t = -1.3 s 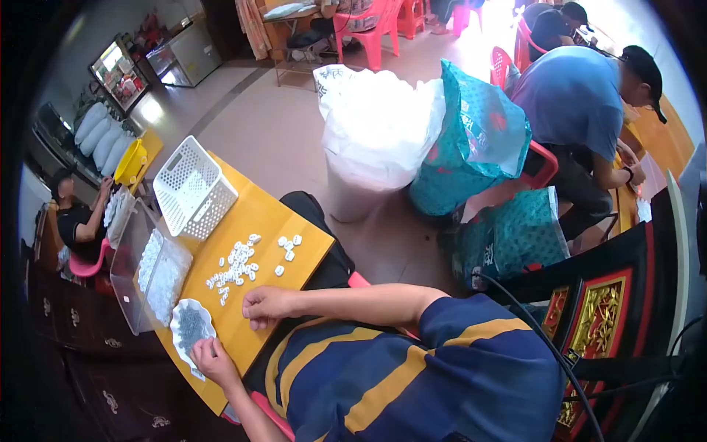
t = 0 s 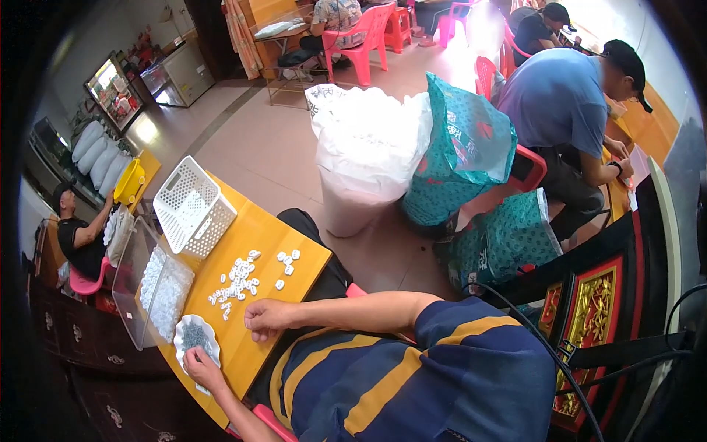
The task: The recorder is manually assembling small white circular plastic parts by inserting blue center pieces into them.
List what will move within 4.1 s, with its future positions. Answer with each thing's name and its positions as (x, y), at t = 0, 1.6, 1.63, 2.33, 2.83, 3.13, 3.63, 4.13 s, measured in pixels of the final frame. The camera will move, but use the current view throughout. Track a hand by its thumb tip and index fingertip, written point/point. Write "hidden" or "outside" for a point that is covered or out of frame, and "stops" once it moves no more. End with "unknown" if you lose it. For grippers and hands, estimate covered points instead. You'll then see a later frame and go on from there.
white round plastic housing: hidden hidden hidden (255, 336) (250, 327) (252, 323) (254, 317) (247, 315)
left hand: (198, 348)/(197, 351) (202, 344)/(202, 348) (204, 343)/(205, 347) (243, 323)/(245, 323) (243, 326)/(244, 325) (234, 325)/(235, 325) stops

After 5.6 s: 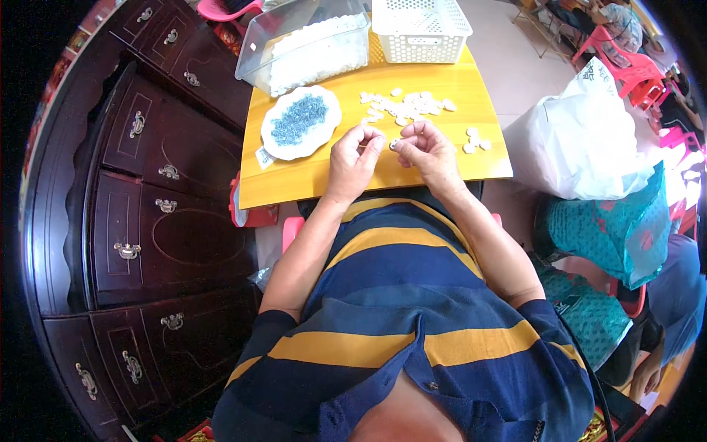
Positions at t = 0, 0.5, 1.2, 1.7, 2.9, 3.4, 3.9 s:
white round plastic housing: (394, 145) (395, 145) (393, 150) (456, 109) (423, 122) stops
small blue center piece: (394, 144) (394, 144) (392, 148) (456, 109) (423, 121) stops
left hand: (381, 140)/(379, 142) (386, 145)/(385, 146) (386, 147)/(385, 148) (402, 138)/(400, 125) (401, 135)/(404, 129) (399, 138)/(402, 127) (390, 134)/(391, 125)
right hand: (399, 143)/(403, 136) (399, 145)/(406, 137) (395, 148)/(406, 142) (456, 111)/(458, 102) (429, 121)/(428, 117) stops

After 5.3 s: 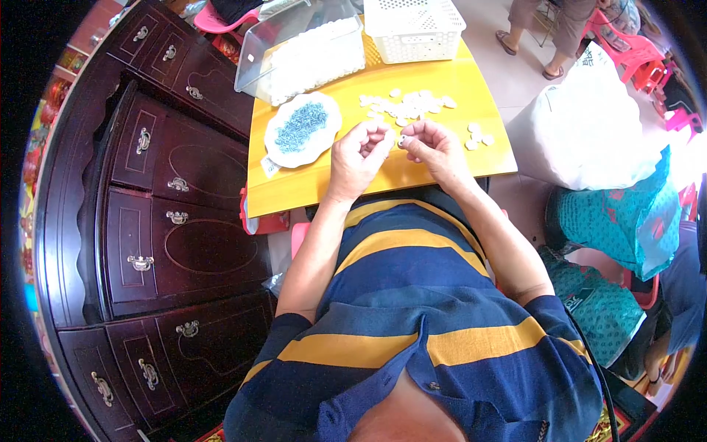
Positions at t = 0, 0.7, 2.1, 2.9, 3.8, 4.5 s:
white round plastic housing: hidden (404, 144) (440, 115) (438, 113) (403, 137) (402, 138)
small blue center piece: hidden (404, 144) (440, 114) (438, 112) (404, 136) hidden
left hand: (390, 139)/(388, 132) (393, 140)/(391, 134) (388, 138)/(384, 132) (404, 134)/(402, 132) (390, 138)/(392, 133) (390, 140)/(387, 122)

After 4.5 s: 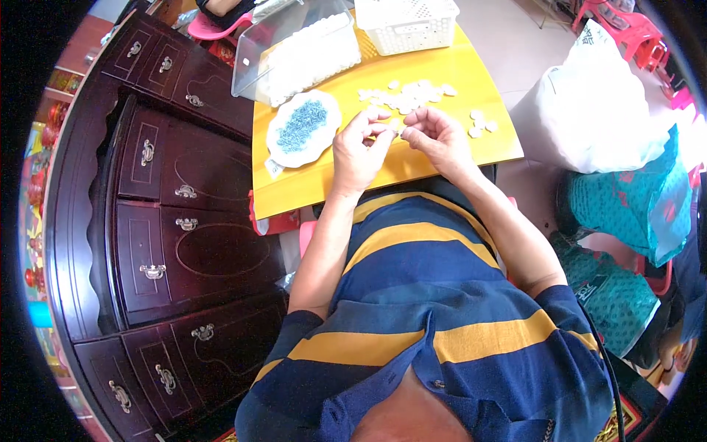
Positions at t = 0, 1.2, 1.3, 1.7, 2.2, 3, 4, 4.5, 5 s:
white round plastic housing: (403, 130) (402, 135) (405, 139) (411, 131) (441, 100) (422, 116) (408, 130) (403, 134) (402, 136)
small white plastic cap: (394, 126) (392, 123) (393, 125) (395, 124) (395, 122) (390, 130) (381, 129) (377, 126) (388, 127)
small blue center piece: hidden hidden hidden hidden hidden (422, 114) (408, 129) (403, 133) (402, 135)
right hand: (406, 132)/(405, 124) (405, 134)/(412, 127) (407, 136)/(414, 128) (413, 130)/(417, 121) (445, 100)/(443, 95) (426, 113)/(423, 111) (412, 129)/(410, 125) (406, 133)/(404, 130) (405, 134)/(402, 131)

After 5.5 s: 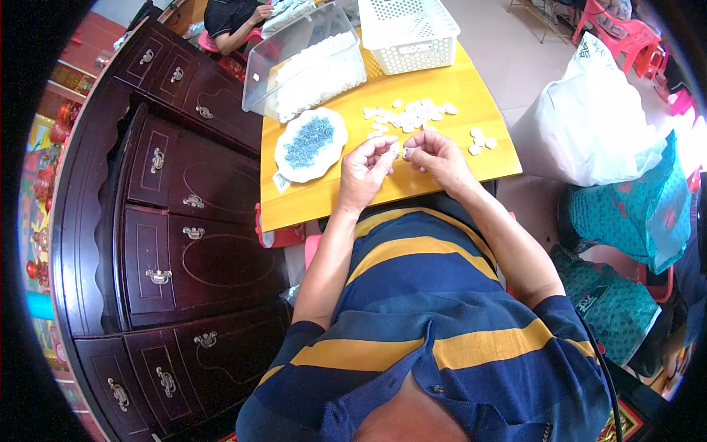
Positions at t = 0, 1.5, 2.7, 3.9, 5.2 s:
handful of assembled white round parts: (479, 141) (479, 141) (479, 141) (479, 141) (497, 190)
left hand: (393, 152)/(394, 139) (400, 157)/(403, 146) (402, 163)/(401, 148) (442, 180)/(437, 151) (484, 203)/(495, 166)
right hand: (408, 152)/(407, 149) (407, 154)/(405, 154) (404, 153)/(403, 156) (500, 117)/(500, 119) (509, 169)/(490, 169)

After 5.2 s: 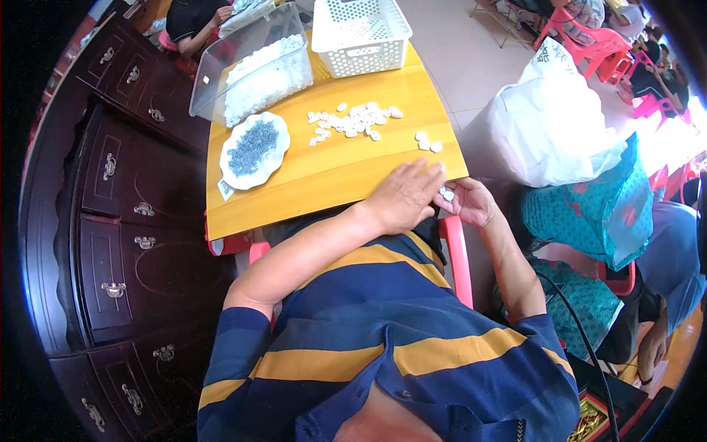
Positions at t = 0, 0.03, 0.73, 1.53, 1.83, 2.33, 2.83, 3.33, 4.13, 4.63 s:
handful of assembled white round parts: (445, 193) (449, 196) (456, 191) (473, 194) (479, 195) (478, 63) hidden hidden hidden hidden
left hand: (429, 207)/(441, 170) (432, 210)/(446, 174) (452, 199)/(456, 155) (464, 209)/(483, 191) (444, 188)/(460, 167) (389, 183)/(396, 168) (389, 184)/(396, 172) (319, 156)/(313, 138) (321, 166)/(318, 167) (331, 170)/(331, 164)
right hand: (457, 172)/(438, 173) (457, 172)/(439, 172) (461, 170)/(446, 165) (464, 174)/(453, 170) (479, 177)/(473, 179) (496, 52)/(472, 41) (373, 23)/(367, 27) (374, 117)/(367, 119) (364, 131)/(359, 131) (343, 156)/(341, 162)

